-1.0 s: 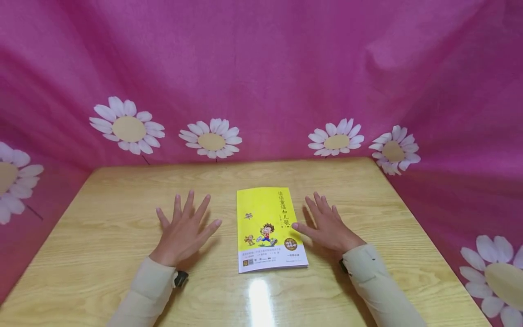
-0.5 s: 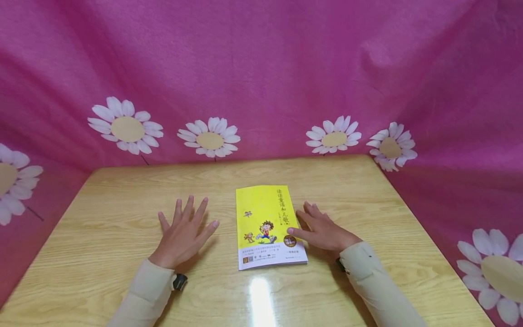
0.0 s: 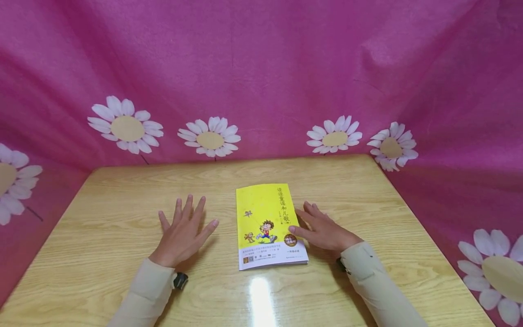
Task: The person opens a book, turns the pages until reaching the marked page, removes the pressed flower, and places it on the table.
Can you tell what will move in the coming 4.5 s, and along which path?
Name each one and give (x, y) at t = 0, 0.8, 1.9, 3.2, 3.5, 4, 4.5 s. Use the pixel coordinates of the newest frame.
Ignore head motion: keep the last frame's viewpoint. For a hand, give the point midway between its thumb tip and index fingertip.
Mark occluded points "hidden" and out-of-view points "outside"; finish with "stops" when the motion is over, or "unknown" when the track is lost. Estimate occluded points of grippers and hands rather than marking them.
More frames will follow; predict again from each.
yellow-covered children's book: (270, 225) (264, 224) (240, 226) (243, 228) stops
right hand: (295, 215) (278, 208) (231, 236) (237, 233) (243, 225) (268, 207) (279, 206)

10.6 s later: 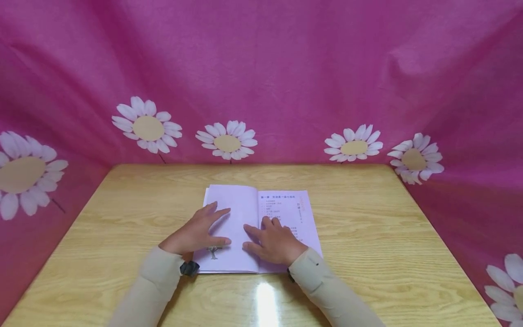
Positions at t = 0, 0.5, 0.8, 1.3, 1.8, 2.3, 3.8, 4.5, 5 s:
right hand: (248, 232) (257, 225) (273, 211) (294, 212) (292, 217) unknown

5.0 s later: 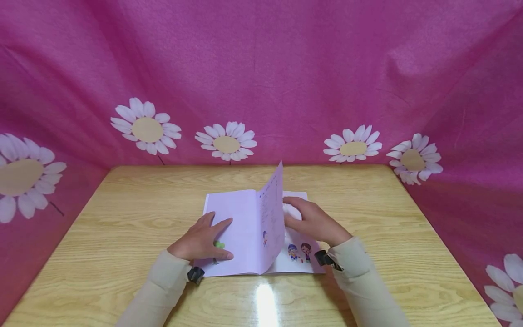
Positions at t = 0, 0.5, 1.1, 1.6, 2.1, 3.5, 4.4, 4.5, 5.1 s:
left hand: (237, 233) (236, 230) (216, 195) (229, 213) (239, 229) (243, 238) (243, 238) unknown
right hand: (281, 206) (261, 226) (251, 231) (248, 235) (247, 236) (281, 211) (288, 213) unknown

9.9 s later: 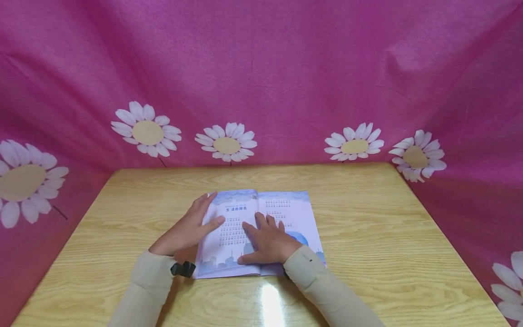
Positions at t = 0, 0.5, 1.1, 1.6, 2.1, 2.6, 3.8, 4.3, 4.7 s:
left hand: (227, 205) (242, 239) (243, 240) unknown
right hand: (244, 237) (245, 238) (260, 223) (282, 212) (289, 213) (289, 216) (290, 212) (293, 200) (302, 193)

